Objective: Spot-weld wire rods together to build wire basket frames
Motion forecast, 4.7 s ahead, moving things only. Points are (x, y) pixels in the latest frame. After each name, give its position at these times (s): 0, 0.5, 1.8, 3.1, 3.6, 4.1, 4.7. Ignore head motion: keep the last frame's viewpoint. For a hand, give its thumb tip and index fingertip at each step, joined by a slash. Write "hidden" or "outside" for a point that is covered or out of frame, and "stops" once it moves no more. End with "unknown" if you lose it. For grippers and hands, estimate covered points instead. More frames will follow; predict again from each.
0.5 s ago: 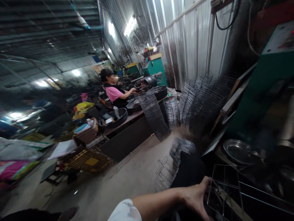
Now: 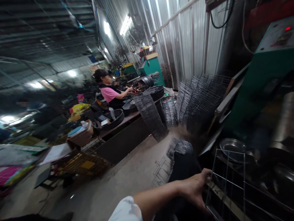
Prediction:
wire basket frame: (230, 184) (234, 176) (223, 159) (225, 153) (231, 167) (220, 144) (221, 146)
left hand: outside/(216, 179) (214, 187)/(215, 162) (203, 170)/(206, 152) (210, 175)/(204, 140) (207, 177)/(211, 155) (204, 161)/(202, 134) (212, 158)/(210, 130)

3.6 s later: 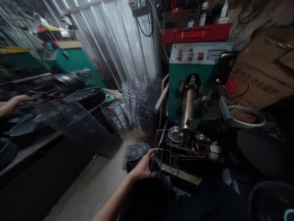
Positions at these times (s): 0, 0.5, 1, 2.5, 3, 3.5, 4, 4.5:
wire basket frame: (171, 153) (154, 142) (158, 142) (158, 139) (158, 135) (156, 132) (159, 125) (158, 123)
left hand: (157, 174)/(158, 151) (142, 168)/(140, 138) (143, 164)/(143, 133) (143, 161)/(142, 131) (144, 159)/(142, 129) (146, 152)/(143, 126) (149, 141)/(146, 119) (148, 135)/(146, 117)

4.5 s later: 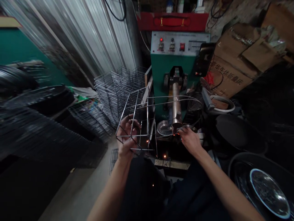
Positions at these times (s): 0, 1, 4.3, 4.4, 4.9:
wire basket frame: (146, 122) outside outside outside hidden
wire basket frame: hidden hidden (165, 159) (165, 160) (156, 164)
left hand: (138, 136)/(132, 117) outside (159, 181)/(158, 152) (159, 180)/(158, 151) (154, 173)/(146, 149)

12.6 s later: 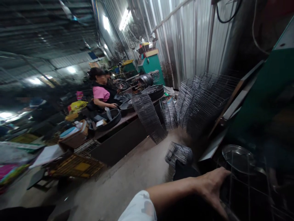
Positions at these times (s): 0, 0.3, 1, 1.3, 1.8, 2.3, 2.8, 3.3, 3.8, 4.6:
wire basket frame: (248, 193) (253, 207) (260, 206) (257, 200) (259, 198) (263, 198) (262, 197) (253, 210) (230, 201) (254, 202)
left hand: outside/(239, 182) outside/(238, 183) outside/(234, 178) (228, 219)/(233, 175) (231, 219)/(236, 174) outside/(240, 179) (236, 217)/(241, 177) (234, 213)/(226, 172) outside/(218, 176) outside/(236, 177)

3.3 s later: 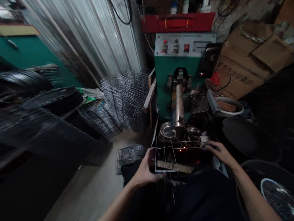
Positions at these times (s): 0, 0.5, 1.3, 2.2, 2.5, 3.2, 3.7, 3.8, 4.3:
wire basket frame: (172, 158) (163, 164) (171, 154) (175, 151) (175, 149) (173, 147) (172, 143) (172, 142) (173, 140)
left hand: (162, 171)/(157, 147) (153, 204)/(152, 154) (167, 180)/(162, 146) (171, 171)/(166, 146) (172, 172)/(166, 145) (171, 171)/(163, 147) (170, 165)/(163, 143) (170, 165)/(163, 143) (172, 162)/(165, 140)
right hand: (204, 144)/(202, 145) (197, 166)/(197, 166) (194, 141)/(199, 145) (195, 135)/(200, 140) (195, 134)/(201, 139) (194, 141)/(197, 141) (186, 136)/(189, 137) (185, 136)/(189, 137) (185, 133)/(190, 136)

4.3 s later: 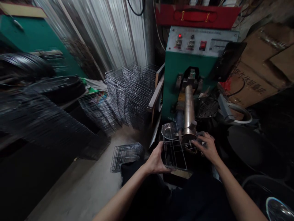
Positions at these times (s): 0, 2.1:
wire basket frame: (177, 147) outside
left hand: (174, 171)/(168, 145) (164, 168)/(166, 161)

